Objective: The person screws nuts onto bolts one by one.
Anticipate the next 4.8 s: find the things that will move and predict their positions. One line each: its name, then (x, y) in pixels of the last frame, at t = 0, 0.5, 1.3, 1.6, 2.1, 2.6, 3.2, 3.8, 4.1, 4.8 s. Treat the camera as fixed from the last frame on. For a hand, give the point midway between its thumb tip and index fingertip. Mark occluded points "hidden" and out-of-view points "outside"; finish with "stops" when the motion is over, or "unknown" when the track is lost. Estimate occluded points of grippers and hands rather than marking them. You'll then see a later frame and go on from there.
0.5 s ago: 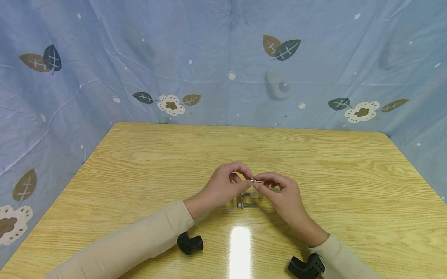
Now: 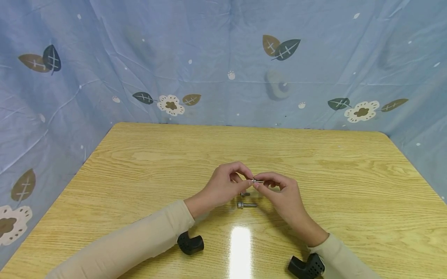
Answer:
thin silver bolt with nut: (256, 181) (255, 181) (255, 182) (255, 182) (256, 181) (251, 179) (249, 179) (247, 184) stops
left hand: (254, 182) (254, 181) (253, 183) (253, 182) (254, 184) (248, 182) (246, 181) (243, 185) stops

